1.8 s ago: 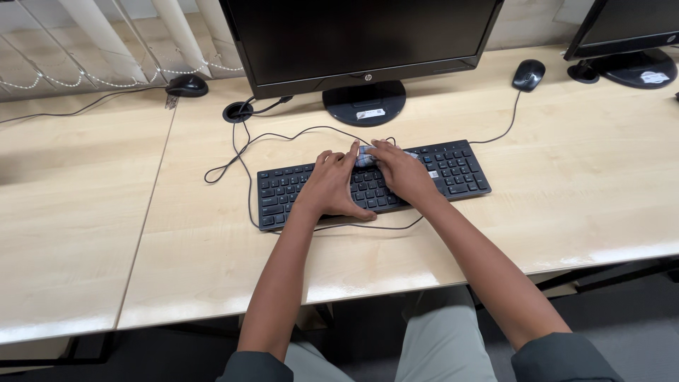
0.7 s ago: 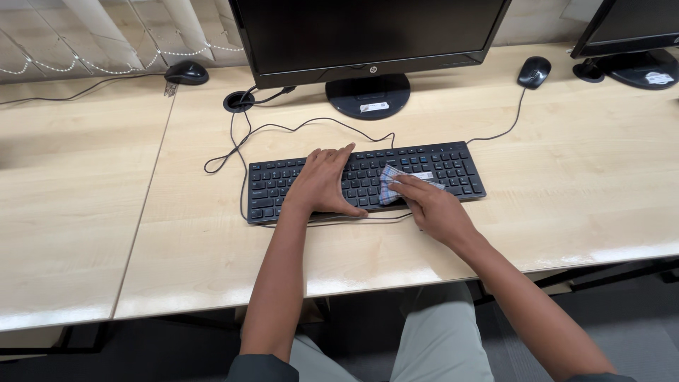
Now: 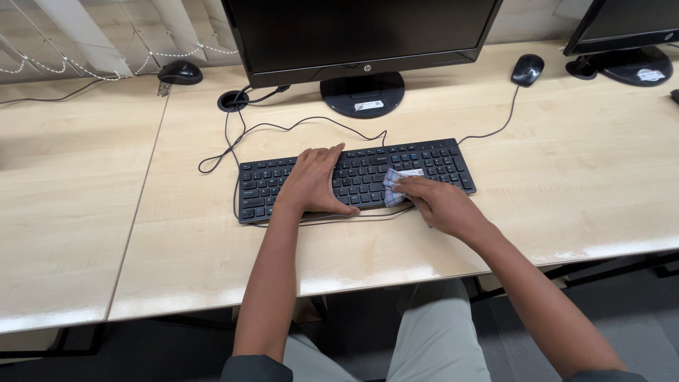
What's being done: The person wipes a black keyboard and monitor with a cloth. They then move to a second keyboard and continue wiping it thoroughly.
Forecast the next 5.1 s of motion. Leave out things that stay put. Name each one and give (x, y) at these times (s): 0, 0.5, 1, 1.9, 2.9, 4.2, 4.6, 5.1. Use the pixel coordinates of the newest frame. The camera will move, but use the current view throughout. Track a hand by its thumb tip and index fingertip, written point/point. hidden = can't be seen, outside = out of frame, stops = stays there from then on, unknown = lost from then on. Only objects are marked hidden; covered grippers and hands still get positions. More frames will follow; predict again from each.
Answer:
blue checked cloth: (396, 188) (388, 178) (397, 166) (404, 143) (423, 176) (431, 176) (391, 172) (423, 158)
black keyboard: (355, 180) (353, 182) (349, 181) (350, 182) (341, 185) (342, 183) stops
left hand: (354, 219)/(337, 146) (352, 219)/(334, 145) (348, 218)/(334, 147) (389, 212)/(376, 135) (380, 214)/(366, 136) (384, 213)/(366, 138) (385, 207)/(365, 134) (368, 178)/(333, 137)
right hand: (413, 197)/(396, 186) (406, 185)/(387, 173) (411, 175)/(395, 162) (418, 151)/(405, 137) (440, 190)/(420, 174) (439, 197)/(426, 175) (407, 188)/(391, 171) (437, 176)/(424, 159)

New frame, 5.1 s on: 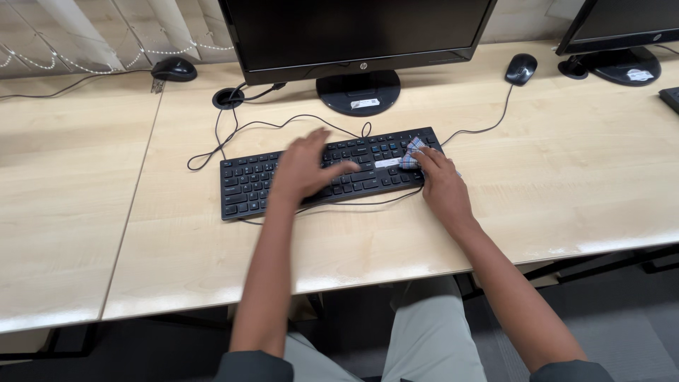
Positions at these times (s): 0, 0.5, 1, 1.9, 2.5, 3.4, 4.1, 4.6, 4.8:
blue checked cloth: (414, 154) (380, 171) (371, 173) (286, 210) (259, 197) (258, 175) (269, 153) (260, 197) (273, 163)
black keyboard: (335, 174) (336, 173) (367, 168) (373, 163) stops
left hand: (359, 172)/(325, 132) (239, 143)/(242, 145) (252, 143)/(262, 139) (236, 137)/(264, 161) (217, 138)/(260, 152) (213, 138)/(255, 143) (217, 138)/(258, 146) stops
right hand: (428, 172)/(415, 154) (397, 182)/(380, 169) (392, 196)/(371, 175) (312, 223)/(281, 215) (280, 195)/(259, 193) (275, 177)/(252, 176) (287, 156)/(269, 150) (286, 188)/(256, 194) (296, 169)/(269, 164)

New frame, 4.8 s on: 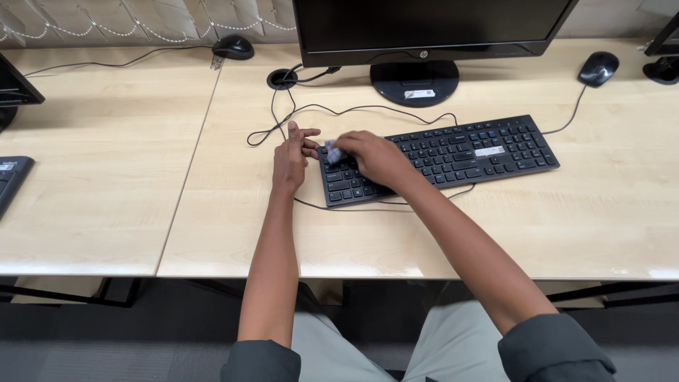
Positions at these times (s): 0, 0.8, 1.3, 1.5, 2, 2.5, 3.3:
blue checked cloth: (335, 153) (322, 185) (351, 180) (341, 186) (326, 160) (333, 208) (374, 167)
right hand: (357, 161)/(332, 153) (326, 184)/(318, 176) (359, 183)/(349, 170) (355, 197)/(338, 184) (341, 167)/(326, 157) (337, 216)/(320, 213) (374, 170)/(374, 157)

